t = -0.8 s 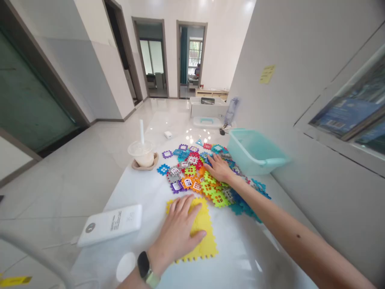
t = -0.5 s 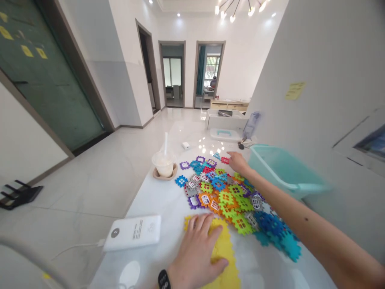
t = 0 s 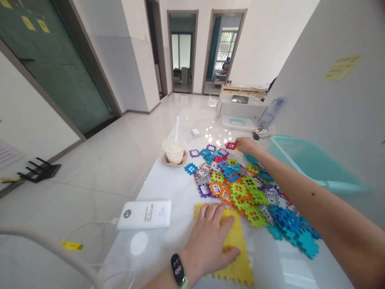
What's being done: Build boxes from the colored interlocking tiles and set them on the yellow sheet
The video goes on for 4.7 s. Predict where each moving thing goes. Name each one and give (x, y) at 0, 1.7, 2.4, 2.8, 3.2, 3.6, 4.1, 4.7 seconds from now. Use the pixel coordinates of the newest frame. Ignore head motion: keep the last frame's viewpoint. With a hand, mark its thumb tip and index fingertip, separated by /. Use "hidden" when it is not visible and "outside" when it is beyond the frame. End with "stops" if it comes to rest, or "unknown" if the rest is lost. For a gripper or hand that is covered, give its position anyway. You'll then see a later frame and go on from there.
yellow square tile: hidden (232, 150) (290, 272) (269, 211) (259, 237) (238, 231) (235, 228) (235, 228)
yellow square tile: hidden hidden outside outside outside (321, 286) (310, 272) (301, 267)
red window tile: (231, 145) (243, 145) stops
left hand: (245, 254)/(236, 221) (243, 253)/(235, 220) (258, 250)/(257, 218) (243, 227)/(242, 206) (230, 234)/(231, 223) (235, 235)/(240, 228) stops
right hand: (233, 147)/(234, 145) (230, 154)/(231, 151) (295, 271)/(292, 283) (275, 212)/(269, 218) (267, 233)/(267, 246) (260, 253)/(243, 237) (255, 255)/(248, 235) (255, 254)/(244, 238)

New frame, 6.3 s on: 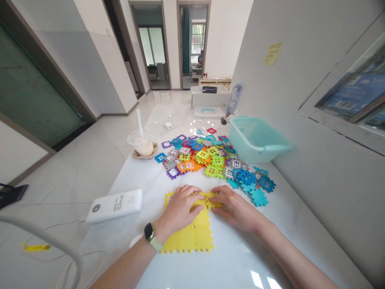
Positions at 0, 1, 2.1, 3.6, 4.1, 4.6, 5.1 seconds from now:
yellow interlocking tile sheet: (188, 224) (188, 223) (184, 219) (186, 219) (224, 249) (292, 257) (292, 217)
cluster of blue window tiles: (245, 177) (245, 177) (245, 177) (245, 177) (245, 177) (241, 175) (208, 175)
left hand: (201, 205)/(206, 200) (203, 213)/(209, 197) (200, 217)/(203, 194) (186, 186)/(191, 187) (180, 183)/(182, 184) (280, 197)/(285, 191) (238, 194)/(242, 188)
right hand: (215, 209)/(207, 204) (222, 205)/(206, 198) (206, 207)/(200, 196) (210, 222)/(199, 203) (251, 270)/(239, 240) outside/(315, 270) (311, 239)/(305, 229)

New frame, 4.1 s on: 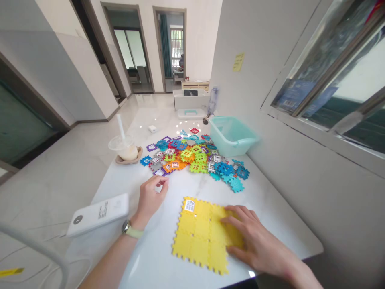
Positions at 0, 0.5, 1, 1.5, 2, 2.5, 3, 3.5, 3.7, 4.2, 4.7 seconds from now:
yellow interlocking tile sheet: (208, 234) (263, 229) (261, 197) (261, 193) (256, 181) (251, 175) stops
teal square tile: hidden hidden hidden hidden hidden (188, 183) (185, 197) (181, 202) (181, 204) (182, 203) (182, 206)
teal square tile: (236, 185) hidden hidden hidden hidden (214, 190) (199, 188) (194, 201) stops
cluster of blue window tiles: (224, 169) (221, 168) (192, 172) (195, 176) (195, 177) (181, 170) stops
teal triangular frame tile: (238, 163) (238, 163) (238, 163) (239, 161) (224, 171) (214, 172) stops
gray frame tile: hidden hidden (229, 165) (228, 164) (212, 168) (210, 167) hidden hidden hidden hidden hidden
left hand: (165, 182)/(168, 183) (252, 182)/(256, 176) (219, 185)/(222, 179) (250, 173)/(251, 168) (228, 188)/(229, 178) (189, 197)/(188, 179) (188, 204)/(189, 198) (176, 210)/(188, 197) (180, 211)/(187, 199) (182, 211)/(190, 201) (182, 212)/(190, 205)
right hand: (231, 246)/(221, 223) (282, 253)/(280, 236) (276, 212)/(273, 206) (258, 208)/(259, 194) (251, 193)/(255, 181) (216, 195)/(212, 181) (203, 184)/(199, 183) (197, 208)/(189, 195) (198, 209)/(190, 199) (198, 206)/(190, 199) (192, 197)/(184, 192)

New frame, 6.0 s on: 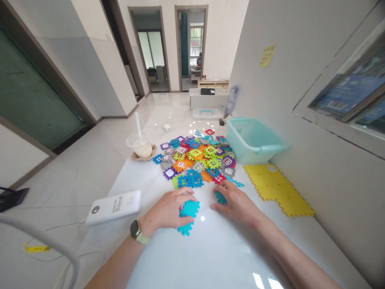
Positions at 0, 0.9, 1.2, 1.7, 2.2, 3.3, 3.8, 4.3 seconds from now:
teal square tile: (185, 226) (196, 222) (197, 221) (198, 218) (198, 218) (197, 217) stops
teal square tile: (191, 210) (197, 204) (198, 204) (197, 201) stops
teal square tile: (221, 197) (222, 197) (217, 203) (215, 200) (212, 201) (209, 198) stops
left hand: (191, 222)/(197, 204) (198, 242)/(203, 200) (199, 239)/(204, 201) (199, 237)/(203, 200) (200, 235)/(203, 197) (199, 234)/(206, 202) (202, 234)/(205, 202) (202, 232)/(205, 202)
right hand: (214, 203)/(214, 194) (220, 199)/(211, 192) (219, 189)/(211, 188) (214, 207)/(206, 200) (210, 209)/(208, 205) (206, 195)/(203, 197) (205, 140)/(202, 136) (206, 137)/(206, 135)

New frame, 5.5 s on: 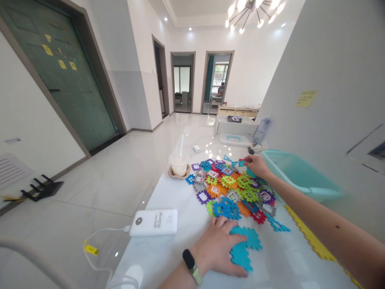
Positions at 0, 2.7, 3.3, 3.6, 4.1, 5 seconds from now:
red window tile: (242, 163) (252, 164) stops
teal square tile: (238, 235) (243, 243) (240, 240) (238, 235) (237, 237) (234, 235)
teal square tile: (250, 172) hidden (263, 241) (265, 258) (261, 263) (253, 261)
teal square tile: hidden (235, 229) (225, 240) hidden hidden (216, 242)
left hand: (251, 283)/(250, 240) (247, 240)/(243, 224) (232, 244)/(243, 233) (251, 287)/(250, 245) (250, 284)/(248, 244) (225, 263)/(222, 236)
right hand: (242, 161)/(243, 162) (292, 236)/(280, 226) (270, 243)/(260, 241) (273, 276)/(255, 255) (266, 278)/(251, 257) (259, 275)/(246, 254)

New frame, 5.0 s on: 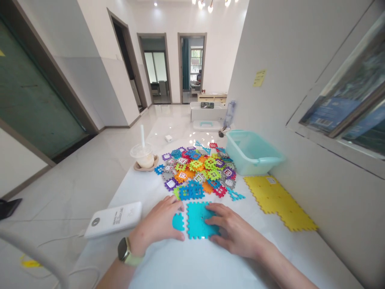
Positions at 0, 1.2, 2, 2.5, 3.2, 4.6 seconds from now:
teal square tile: (196, 230) (194, 229) (191, 244) (190, 245) (189, 245) (185, 261)
teal square tile: (195, 211) (194, 210) (191, 221) (189, 224) (189, 226) hidden
teal square tile: (208, 210) (207, 210) (203, 219) (202, 221) (202, 222) (197, 231)
teal square tile: (210, 229) (208, 228) (207, 239) (206, 241) (205, 241) (202, 251)
teal square tile: (179, 222) (180, 232) (217, 204) (215, 216) (213, 216) (209, 221)
left hand: (185, 237)/(185, 214) (180, 254)/(181, 224) (202, 230)/(202, 198) (203, 251)/(204, 214) (203, 253)/(208, 219) (200, 242)/(208, 225)
right hand: (213, 239)/(205, 225) (208, 230)/(203, 225) (217, 201)/(215, 194) (214, 226)/(207, 212) (213, 224)/(205, 223) (213, 214)/(209, 215)

